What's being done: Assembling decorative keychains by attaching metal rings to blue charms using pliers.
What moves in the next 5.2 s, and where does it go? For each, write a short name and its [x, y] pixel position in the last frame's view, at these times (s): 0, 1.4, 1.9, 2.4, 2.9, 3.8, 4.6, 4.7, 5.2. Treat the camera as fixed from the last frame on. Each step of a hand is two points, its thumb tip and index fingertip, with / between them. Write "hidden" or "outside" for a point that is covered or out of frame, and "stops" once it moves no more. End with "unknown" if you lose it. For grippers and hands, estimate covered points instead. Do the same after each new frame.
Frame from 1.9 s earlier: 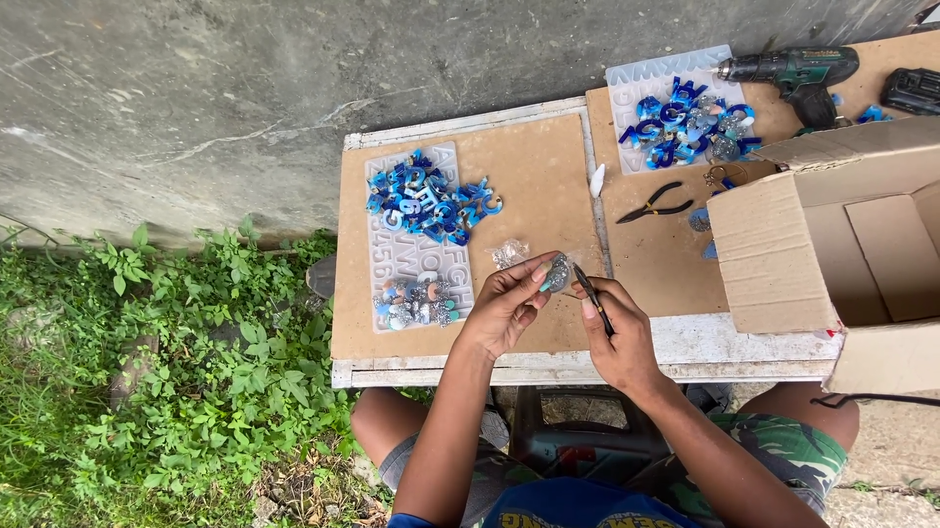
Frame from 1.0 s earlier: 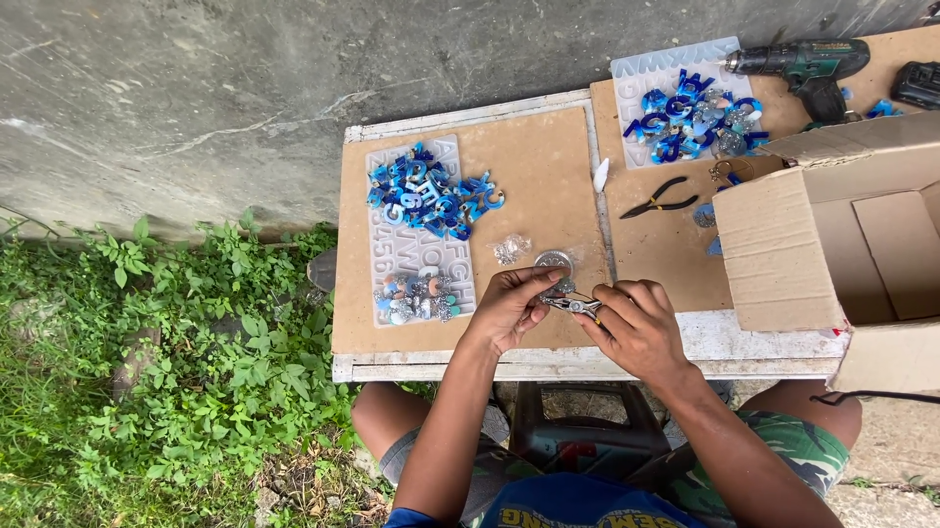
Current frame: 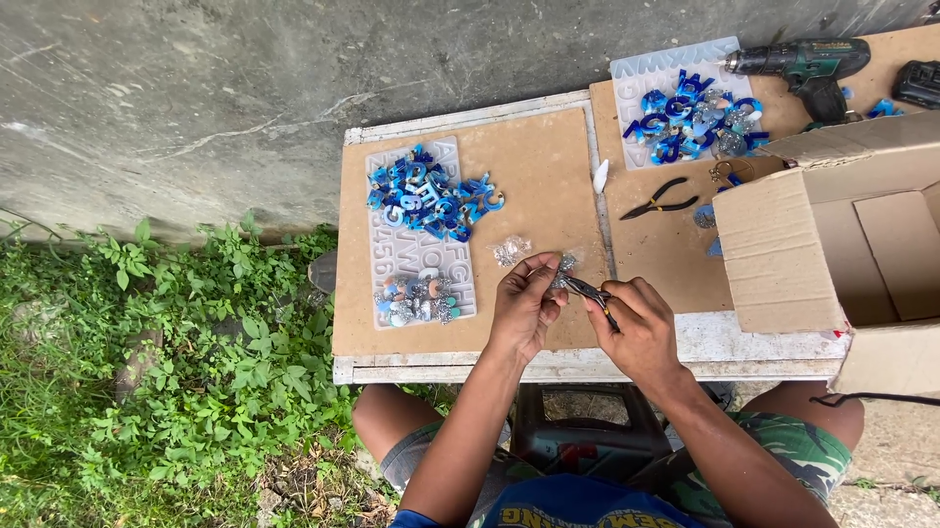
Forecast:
black-handled pliers: [590, 293] [614, 294] [654, 270] [649, 255] [651, 264] stops
teal and silver glitter letter charm: [561, 274] [563, 273] [529, 323] [552, 289] [584, 291] [569, 299] [700, 224] [699, 229] [705, 245]
left hand: [554, 259]/[557, 257] [553, 262]/[554, 261] [520, 319]/[530, 328] [516, 282]/[570, 292] [541, 277]/[600, 275] [585, 317]/[564, 277] [527, 361]/[502, 326] [531, 360]/[505, 323] [533, 309]/[516, 281]
right hand: [586, 297]/[609, 319] [610, 290]/[606, 314] [634, 287]/[655, 284] [618, 283]/[630, 275] [608, 307]/[614, 284] [611, 295]/[578, 304] [687, 246]/[691, 237] [679, 251]/[689, 243] [626, 291]/[635, 270]

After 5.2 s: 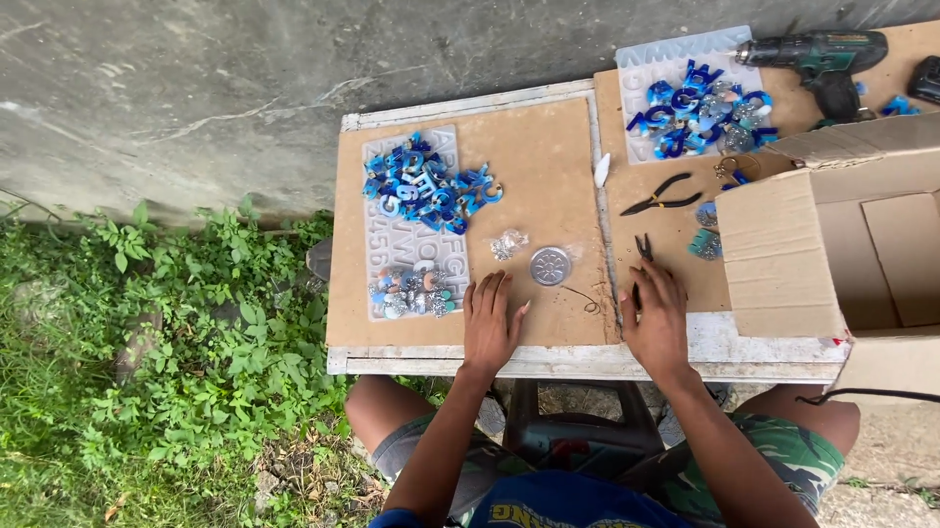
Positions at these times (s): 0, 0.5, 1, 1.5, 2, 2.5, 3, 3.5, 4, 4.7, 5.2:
teal and silver glitter letter charm: [442, 301] [442, 301] [436, 296] [470, 282] [527, 301] [512, 290] [547, 309] [547, 317] [549, 319] [553, 305] [512, 325]
left hand: [527, 306]/[510, 277] [496, 296]/[490, 274] [450, 301]/[427, 278] [460, 273]/[469, 265] [523, 296]/[558, 294] [515, 285]/[520, 284] [548, 314]/[546, 296] [555, 325]/[549, 296] [546, 322]/[546, 301] [547, 312]/[555, 304] [497, 314]/[510, 323]
right hand: [621, 290]/[631, 269] [619, 300]/[635, 272] [616, 305]/[630, 278] [615, 303]/[629, 281] [621, 302]/[639, 280] [601, 309]/[617, 286] [561, 315]/[556, 301] [567, 316]/[557, 308] [557, 321]/[554, 307] [559, 313]/[563, 298] [543, 335]/[543, 333]

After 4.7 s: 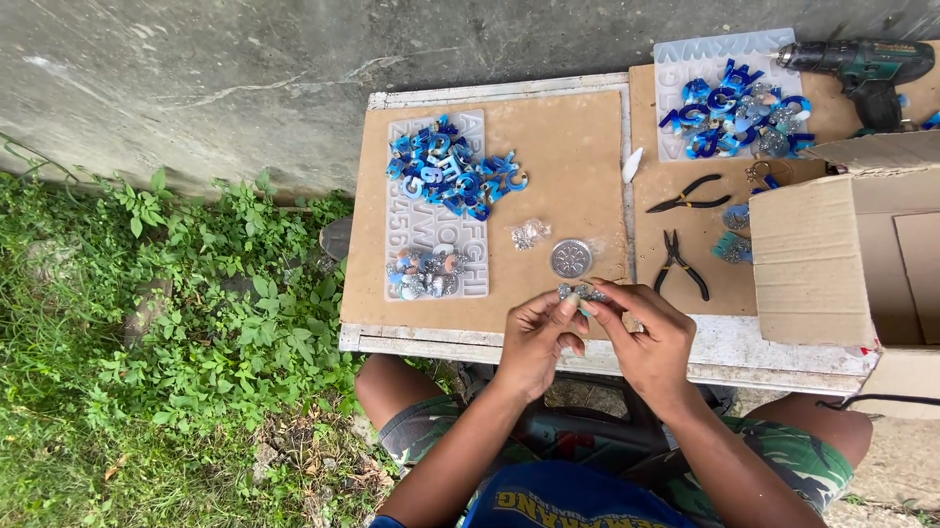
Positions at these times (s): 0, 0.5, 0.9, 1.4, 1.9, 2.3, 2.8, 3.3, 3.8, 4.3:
teal and silver glitter letter charm: [583, 293] [532, 313] [511, 268] [522, 269] [529, 269] stops
left hand: [575, 301]/[583, 294] [518, 301]/[530, 311] [495, 261]/[509, 272] [512, 263]/[515, 258] [519, 261]/[519, 252] stops
right hand: [591, 301]/[597, 286] [566, 324]/[565, 323] [568, 296]/[563, 290] [540, 231]/[536, 235] [532, 238]/[534, 241] [533, 230]/[537, 234] [530, 233]/[529, 229] [542, 224]/[537, 221] [594, 234]/[598, 235] [614, 230]/[600, 225]

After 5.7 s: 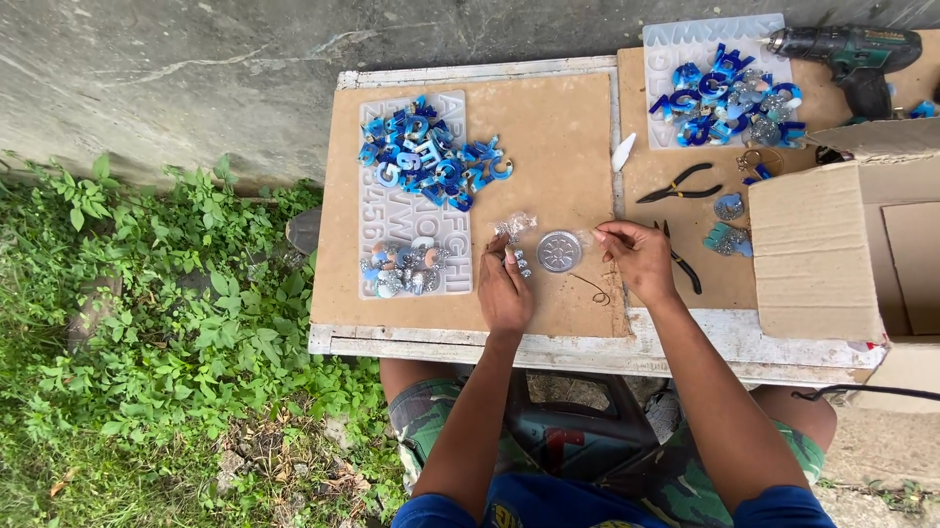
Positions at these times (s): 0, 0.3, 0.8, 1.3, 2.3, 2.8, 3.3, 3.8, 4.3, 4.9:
teal and silver glitter letter charm: [520, 263] [520, 264] [521, 263] [522, 264] [521, 266] [517, 270] [554, 294] [570, 299] [573, 305] [583, 317]
left hand: [508, 253]/[509, 246] [509, 254]/[510, 245] [510, 253]/[511, 248] [511, 252]/[511, 250] [510, 258]/[509, 254] [500, 262]/[509, 262] [542, 259]/[574, 279] [560, 262]/[587, 272] [562, 268]/[583, 274] [577, 282]/[600, 291]
right hand: [600, 234]/[598, 229] [598, 237]/[600, 229] [598, 233]/[598, 236] [576, 259]/[575, 255] [567, 258]/[573, 258] [570, 247]/[577, 245] [601, 267]/[588, 281] [612, 286]/[601, 306] [610, 303]/[604, 320] [622, 304]/[613, 326]

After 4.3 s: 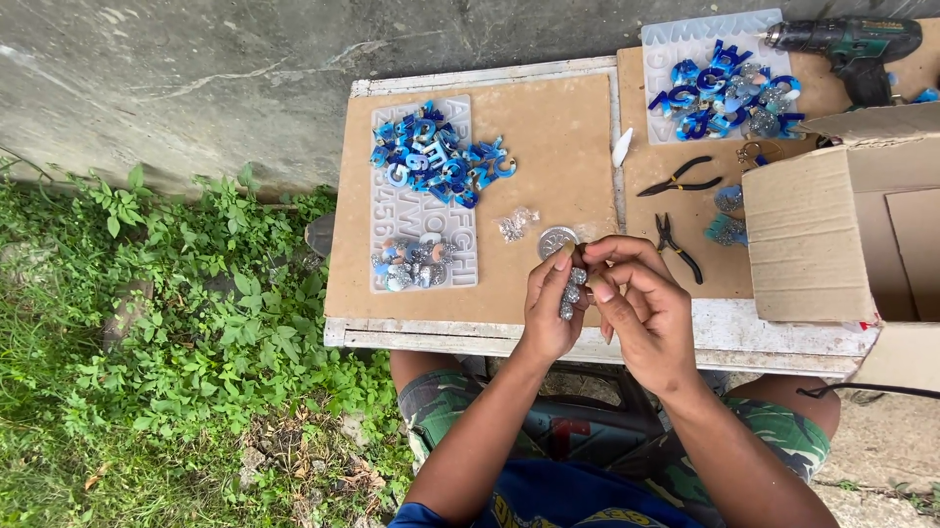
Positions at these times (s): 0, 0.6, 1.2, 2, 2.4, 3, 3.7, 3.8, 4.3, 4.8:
teal and silver glitter letter charm: [571, 293] [579, 304] [589, 284] [575, 289] [584, 301] [583, 296] stops
left hand: [561, 259]/[581, 264] [573, 270]/[596, 278] [601, 273]/[585, 276] [563, 259]/[582, 263] [578, 274]/[595, 273] [570, 262]/[586, 270] [564, 258]/[583, 278] stops
right hand: [597, 283]/[593, 300] [608, 283]/[601, 305] [647, 269]/[628, 287] [628, 300]/[617, 309] [633, 308]/[622, 314] [631, 296]/[620, 313] [631, 291]/[624, 313] [629, 294]/[622, 313] [625, 295]/[614, 310] [624, 295]/[610, 308]

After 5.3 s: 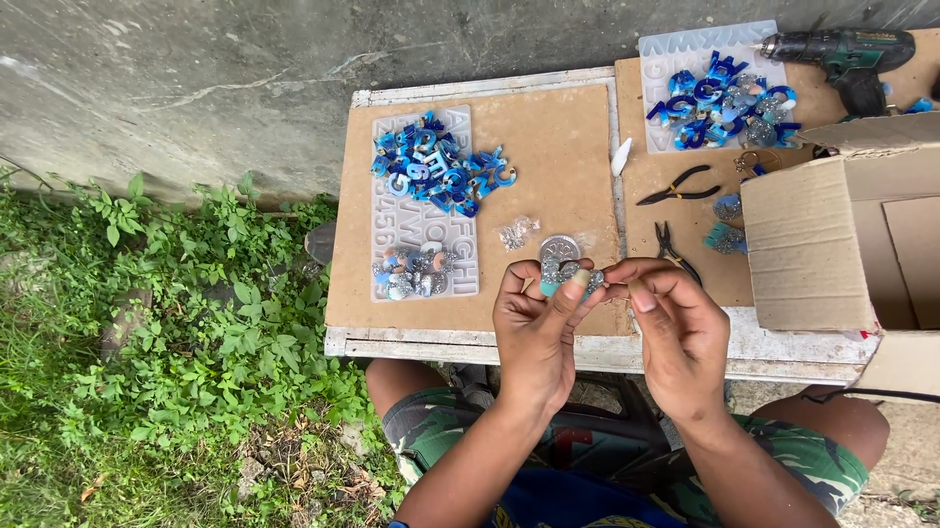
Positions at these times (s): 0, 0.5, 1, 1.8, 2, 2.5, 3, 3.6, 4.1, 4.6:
teal and silver glitter letter charm: [568, 279] [569, 290] [566, 286] [562, 283] [564, 282] [575, 278] [563, 278] [537, 273] stops
left hand: [576, 279]/[547, 281] [586, 299]/[550, 278] [574, 301]/[542, 277] [568, 295]/[533, 273] [570, 295]/[533, 273] [589, 305]/[566, 250] [552, 283]/[556, 268] [523, 273]/[520, 265] [516, 267]/[523, 265] [514, 268]/[530, 261]
right hand: [640, 293]/[625, 305] [649, 294]/[638, 303] [643, 293]/[631, 300] [645, 293]/[630, 297] [644, 293]/[630, 300] [640, 289]/[626, 291] [632, 279]/[623, 281] [590, 253]/[593, 252] [568, 257]/[572, 255] [568, 254]/[576, 253]

